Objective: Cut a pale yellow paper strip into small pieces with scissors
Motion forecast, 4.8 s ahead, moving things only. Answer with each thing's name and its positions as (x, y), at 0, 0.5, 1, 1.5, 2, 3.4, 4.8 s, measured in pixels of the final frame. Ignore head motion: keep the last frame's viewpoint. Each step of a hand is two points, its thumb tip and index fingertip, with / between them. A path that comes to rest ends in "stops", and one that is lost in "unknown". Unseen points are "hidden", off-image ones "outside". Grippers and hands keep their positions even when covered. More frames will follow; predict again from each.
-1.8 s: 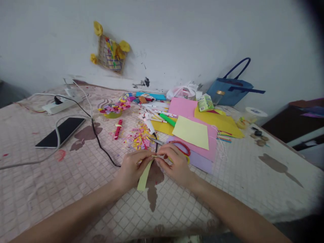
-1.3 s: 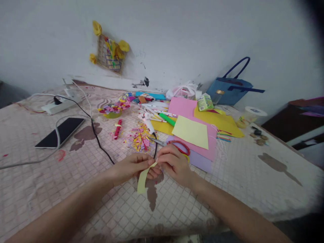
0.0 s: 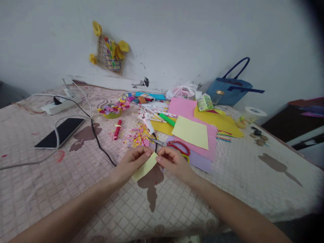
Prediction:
pale yellow paper strip: (146, 167) (145, 178) (145, 174) (149, 174) (150, 172) (154, 174) (151, 173)
left hand: (153, 153)/(153, 158) (155, 162)/(156, 161) (155, 157)/(152, 161) (154, 156)/(153, 156) (152, 154)/(151, 154) (154, 157)/(152, 158) (155, 157)/(153, 159)

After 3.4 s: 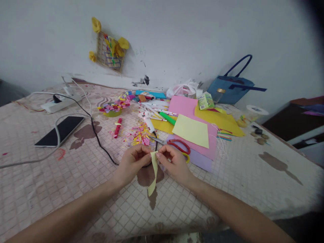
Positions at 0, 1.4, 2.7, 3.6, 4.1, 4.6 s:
left hand: (154, 156)/(152, 156) (155, 155)/(153, 157) (154, 154)/(153, 159) (157, 158)/(154, 163) (157, 158)/(157, 163) (157, 157)/(158, 162)

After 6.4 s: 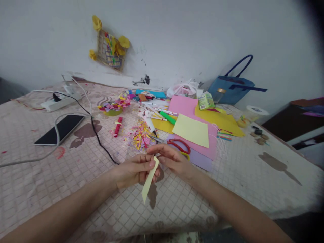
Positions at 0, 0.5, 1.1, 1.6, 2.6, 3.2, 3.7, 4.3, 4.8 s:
pale yellow paper strip: (149, 179) (153, 166) (154, 167) (155, 167) (153, 166) (154, 166) (153, 168) (153, 168) (152, 172)
left hand: (156, 164)/(157, 168) (154, 153)/(156, 156) (154, 153)/(153, 156) (155, 155)/(156, 156) (153, 153)/(152, 154) (153, 154)/(153, 156) (154, 155)/(153, 157) (154, 154)/(153, 157) (156, 156)/(154, 159)
right hand: (159, 159)/(151, 152) (159, 152)/(160, 153) (157, 155)/(158, 153) (158, 152)/(160, 154) (158, 153)/(160, 156) (158, 152)/(160, 156) (158, 152)/(159, 154) (158, 152)/(160, 155) (158, 153)/(159, 157)

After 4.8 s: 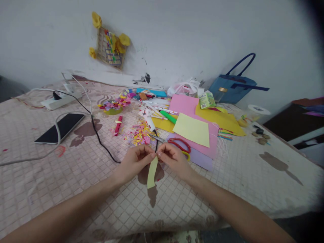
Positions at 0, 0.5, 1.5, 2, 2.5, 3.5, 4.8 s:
pale yellow paper strip: (152, 171) (154, 170) (154, 174) (154, 175) (153, 170) (151, 171) (155, 155)
left hand: (156, 155)/(154, 158) (155, 153)/(154, 158) (157, 155)/(153, 161) (156, 153)/(152, 162) (158, 156)/(155, 161) (154, 157)/(157, 157) (153, 158)/(157, 143)

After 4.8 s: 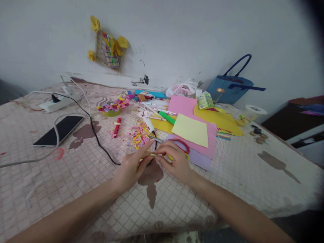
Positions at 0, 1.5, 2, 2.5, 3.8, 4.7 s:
pale yellow paper strip: (153, 156) (147, 163) (149, 169) (151, 169) (152, 166) (154, 166)
left hand: (152, 159)/(156, 145) (154, 152)/(153, 156) (153, 153)/(156, 158) (154, 157)/(157, 159) (152, 152)/(153, 149) (153, 153)/(152, 153)

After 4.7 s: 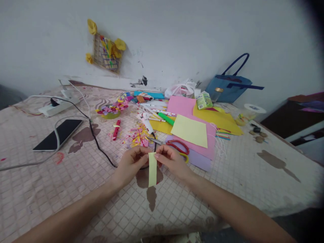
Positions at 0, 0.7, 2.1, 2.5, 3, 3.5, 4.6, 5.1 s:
pale yellow paper strip: (153, 169) (153, 171) (156, 163) (155, 171) (154, 170) (156, 171) (155, 173) (154, 173)

